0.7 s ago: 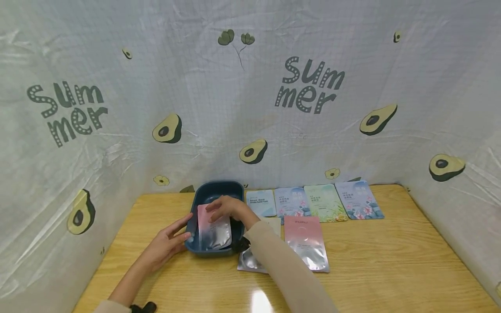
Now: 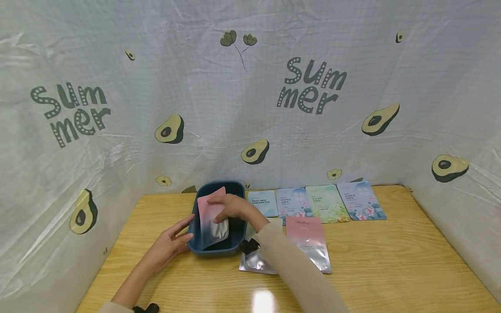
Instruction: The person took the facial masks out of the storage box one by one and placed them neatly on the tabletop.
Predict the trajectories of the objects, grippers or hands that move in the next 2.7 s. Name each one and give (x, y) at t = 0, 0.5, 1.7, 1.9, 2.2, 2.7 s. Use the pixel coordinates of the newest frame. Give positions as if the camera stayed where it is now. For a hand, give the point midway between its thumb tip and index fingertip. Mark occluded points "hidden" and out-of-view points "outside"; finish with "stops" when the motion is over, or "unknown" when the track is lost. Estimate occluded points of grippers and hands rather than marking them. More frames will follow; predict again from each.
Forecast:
pink and silver facial mask packet: (213, 217) (223, 206) (283, 204) (304, 212) (331, 223) (350, 228)
right hand: (208, 211) (217, 199) (281, 195) (300, 201) (324, 212) (341, 217)

